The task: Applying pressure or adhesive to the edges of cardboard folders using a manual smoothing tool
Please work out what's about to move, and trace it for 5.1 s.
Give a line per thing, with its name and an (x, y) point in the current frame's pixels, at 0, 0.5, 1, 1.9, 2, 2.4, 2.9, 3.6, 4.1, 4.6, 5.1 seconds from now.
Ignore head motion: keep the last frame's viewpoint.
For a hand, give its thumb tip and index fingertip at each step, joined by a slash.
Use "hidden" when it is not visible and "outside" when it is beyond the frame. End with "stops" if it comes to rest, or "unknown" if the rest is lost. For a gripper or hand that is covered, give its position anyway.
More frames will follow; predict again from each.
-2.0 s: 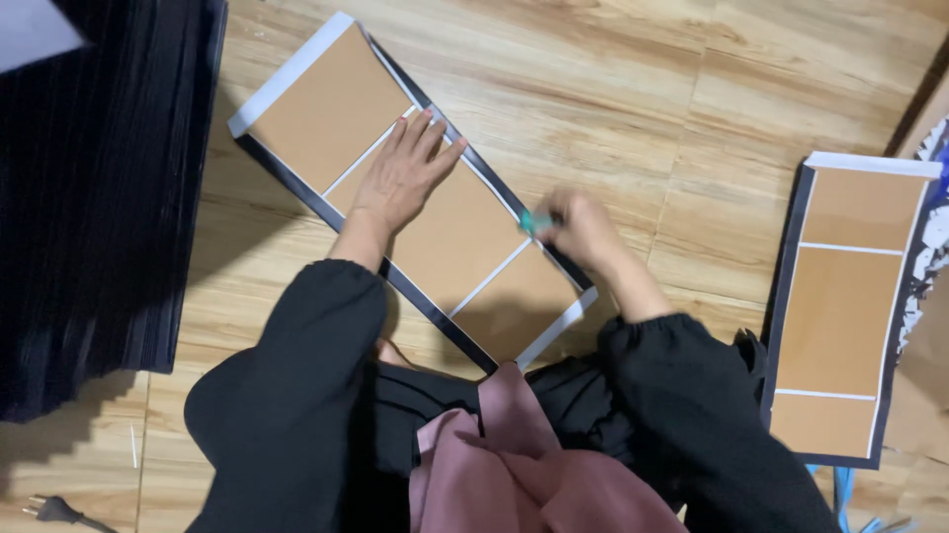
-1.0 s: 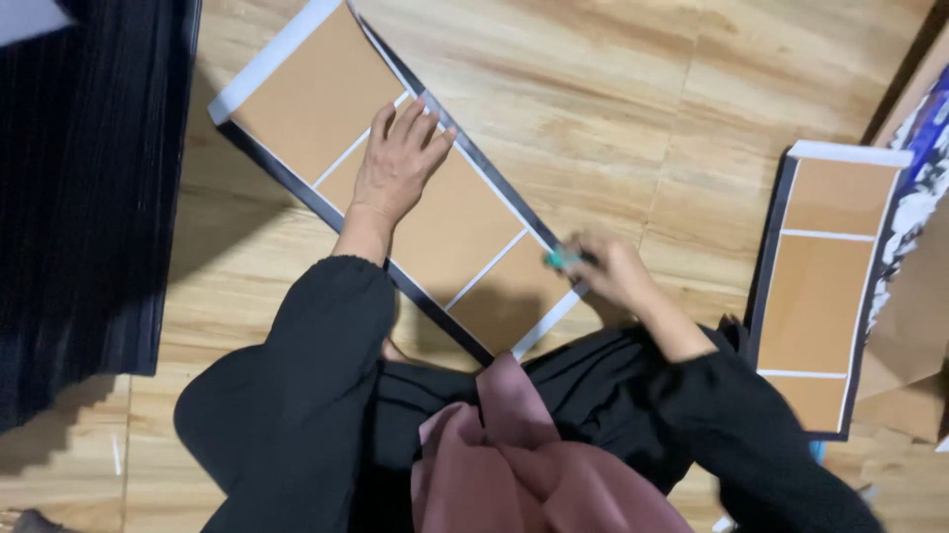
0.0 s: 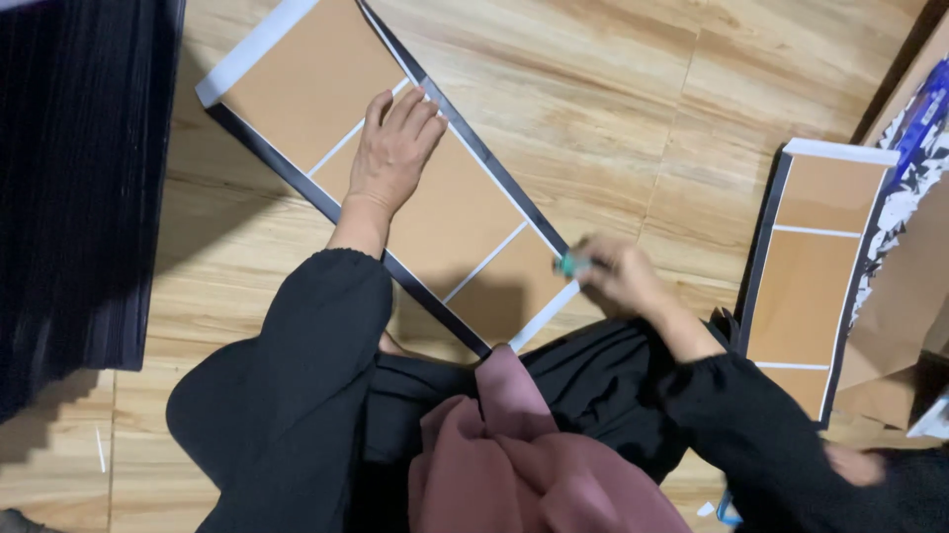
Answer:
black-edged cardboard folder: (400, 172) (399, 180) (387, 191) (388, 188) (392, 189) (401, 189) (400, 185) stops
teal smoothing tool: (571, 265) (553, 225) (374, 30) outside (347, 15) (406, 55) (419, 104) (414, 84) (412, 79) (416, 85) (404, 71)
left hand: (424, 123)/(437, 124) (414, 139)/(436, 87) (390, 111)/(396, 111) (384, 106)/(403, 90) (389, 105)/(403, 91) (372, 96)/(378, 65) (375, 106)/(385, 63) (376, 107)/(389, 64) (378, 109)/(386, 66) (376, 106)/(383, 63) (378, 112)/(380, 55)
right hand: (575, 269)/(576, 257) (558, 234)/(559, 221) (394, 48)/(389, 26) (357, 7)/outside (366, 31)/(364, 9) (416, 80)/(415, 58) (427, 113)/(427, 94) (422, 98)/(427, 88) (422, 105)/(426, 91) (421, 106)/(424, 85) (413, 85)/(421, 81)

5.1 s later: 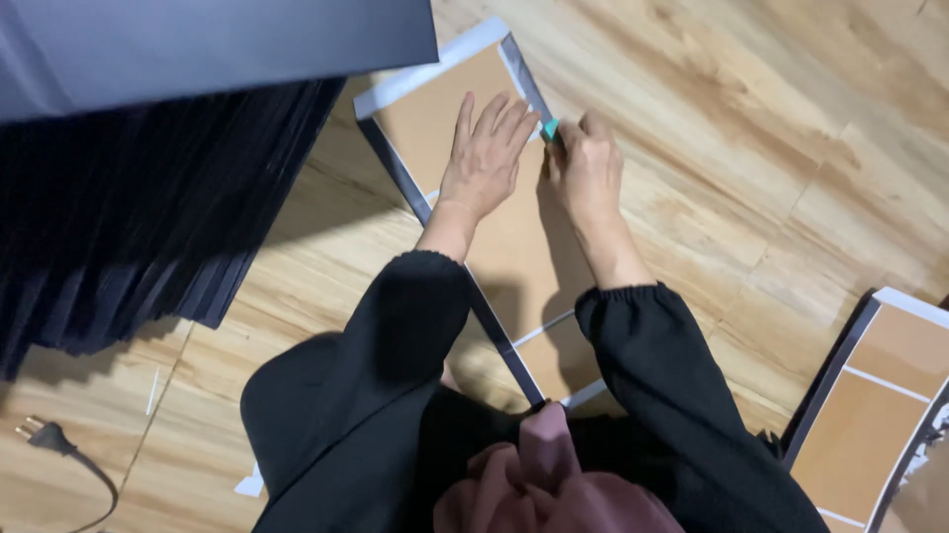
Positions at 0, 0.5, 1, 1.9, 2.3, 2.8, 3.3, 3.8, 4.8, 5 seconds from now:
black-edged cardboard folder: (512, 225) (516, 227) (511, 228) (534, 262) (565, 253) (529, 267) (524, 264) (526, 278) (517, 266) (513, 274)
teal smoothing tool: (552, 133) (514, 58) (593, 295) (730, 393) (731, 407) (691, 340) (695, 343) (693, 355) (719, 250) (703, 317)
left hand: (510, 159)/(535, 113) (500, 153)/(506, 74) (515, 163)/(552, 128) (580, 338)/(632, 273) (668, 281)/(654, 219) (555, 268)/(532, 201) (507, 255)/(494, 200) (565, 308)/(587, 257) (597, 318)/(667, 299) (609, 309)/(669, 298)
right hand: (555, 148)/(564, 147) (517, 75)/(530, 78) (587, 304)/(597, 297) (722, 363)/(766, 355) (695, 359)/(696, 371) (650, 336)/(676, 326) (653, 337)/(678, 335) (657, 350)/(691, 329) (689, 260)/(704, 252) (682, 320)/(696, 312)

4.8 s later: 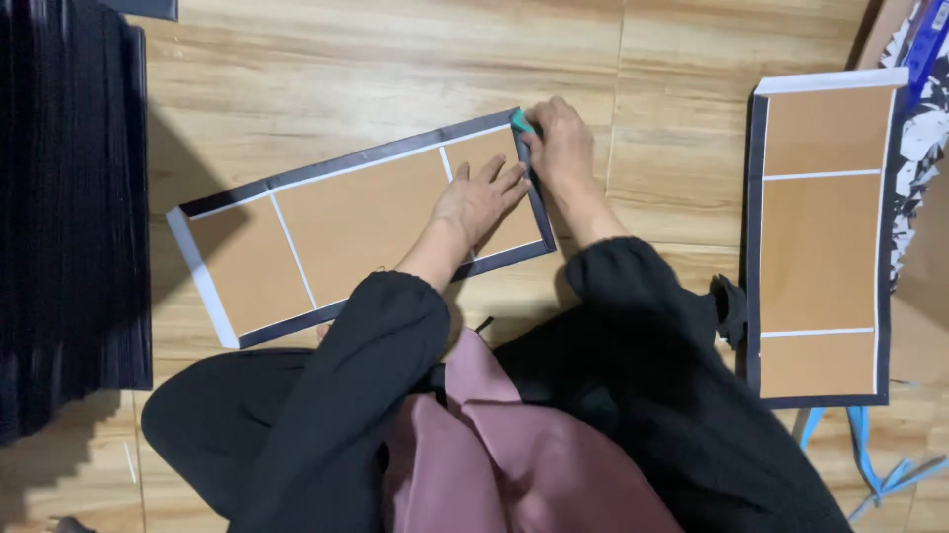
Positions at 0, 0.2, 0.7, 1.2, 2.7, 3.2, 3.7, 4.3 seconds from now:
black-edged cardboard folder: (368, 225) (371, 235) (368, 238) (371, 236) (453, 112) (378, 217) (364, 218) (363, 221)
teal smoothing tool: (522, 123) (541, 191) (548, 278) (502, 113) hidden (631, 226) (631, 226) (570, 174)
left hand: (472, 241)/(526, 194) (479, 227)/(527, 191) (486, 205)/(519, 192) (492, 202)/(515, 192) (308, 108)/(267, 62) (212, 233)/(171, 229) (499, 210)/(543, 181) (489, 210)/(522, 189)
right hand: (525, 147)/(531, 132) (546, 205)/(551, 192) (552, 279)/(554, 263) (511, 126)/(514, 110) (730, 197)/(632, 189) (555, 227)/(565, 203) (531, 240)/(532, 194) (571, 189)/(579, 164)

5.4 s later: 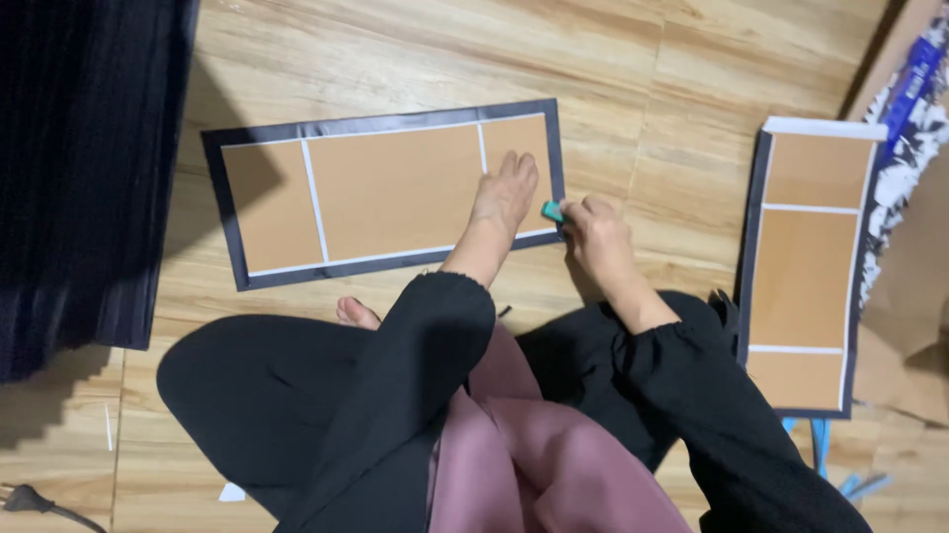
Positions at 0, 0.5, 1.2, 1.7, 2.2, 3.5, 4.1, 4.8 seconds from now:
black-edged cardboard folder: (394, 194) (397, 188) (398, 189) (395, 189) (408, 168) (417, 183) (416, 186) (455, 181)
teal smoothing tool: (555, 213) (579, 217) (553, 221) (582, 173) (536, 252) (500, 274) (571, 220) (568, 215)
left hand: (514, 183)/(531, 166) (497, 236)/(497, 170) (486, 216)/(496, 174) (470, 256)/(493, 224) (453, 243)/(416, 157) (476, 290)/(440, 190) (386, 242)/(337, 232) (415, 256)/(408, 235)
right hand: (565, 228)/(564, 215) (580, 233)/(589, 220) (561, 237)/(564, 226) (580, 195)/(589, 174) (540, 275)/(544, 257) (507, 308)/(505, 290) (563, 262)/(587, 241) (558, 256)/(557, 258)

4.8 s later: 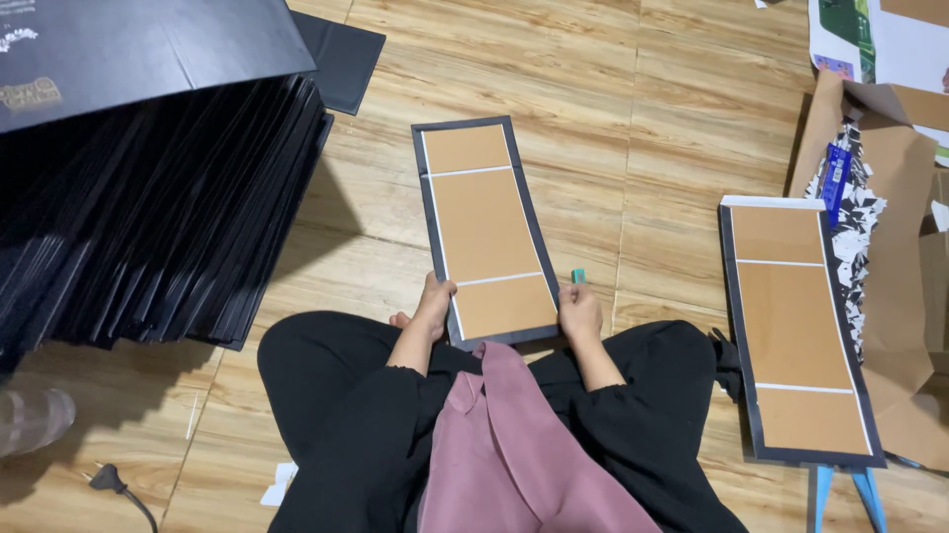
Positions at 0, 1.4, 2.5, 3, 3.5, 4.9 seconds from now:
black-edged cardboard folder: (483, 230) (466, 221) (472, 209) (476, 205) (478, 204) (428, 247)
teal smoothing tool: (578, 277) (578, 277) (480, 286) (549, 168) (506, 237) (535, 282)
left hand: (452, 285)/(447, 274) (404, 301)/(394, 281) (491, 292)/(461, 244) (488, 293)/(461, 243) (485, 284)/(461, 246) (516, 279)/(492, 243)
right hand: (565, 287)/(565, 294) (501, 317)/(504, 310) (496, 285)/(486, 265) (560, 158)/(550, 141) (524, 219)/(510, 197) (539, 273)/(539, 256)

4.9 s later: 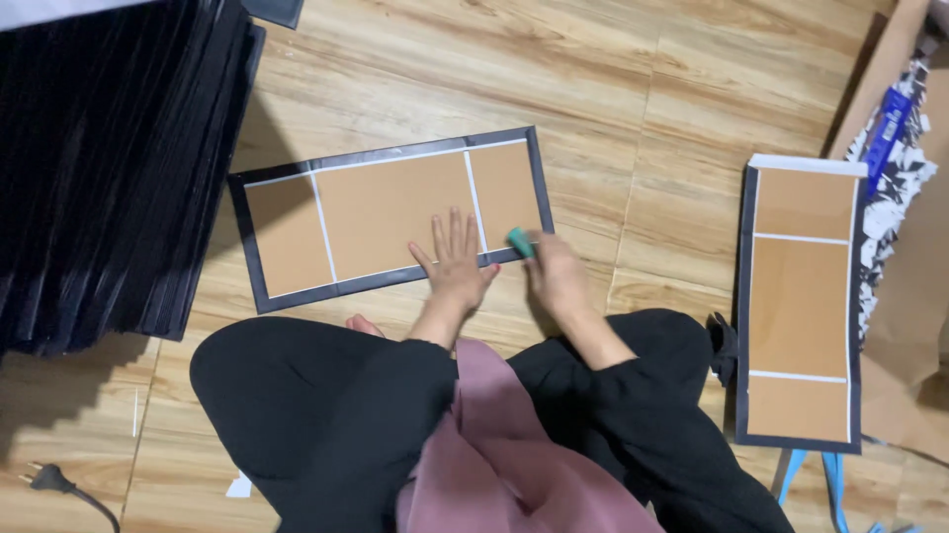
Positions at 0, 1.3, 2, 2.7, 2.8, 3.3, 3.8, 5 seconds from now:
black-edged cardboard folder: (394, 218) (397, 221) (392, 215) (435, 173) (468, 125) (484, 187) (484, 178) (466, 182)
teal smoothing tool: (520, 243) (522, 118) (608, 236) (608, 231) (610, 232) (631, 229) (482, 248) (518, 211)
left hand: (498, 263)/(471, 217) (492, 269)/(470, 218) (442, 207)/(414, 123) (485, 153)/(436, 153) (461, 81)/(448, 71) (541, 300)/(538, 293) (465, 254)/(458, 208) (427, 248)/(425, 202)
right hand: (526, 260)/(527, 239) (539, 134)/(526, 110) (606, 250)/(618, 237) (600, 244)/(617, 231) (603, 243)/(619, 234) (623, 240)/(635, 234) (501, 269)/(481, 244) (526, 227)/(520, 209)

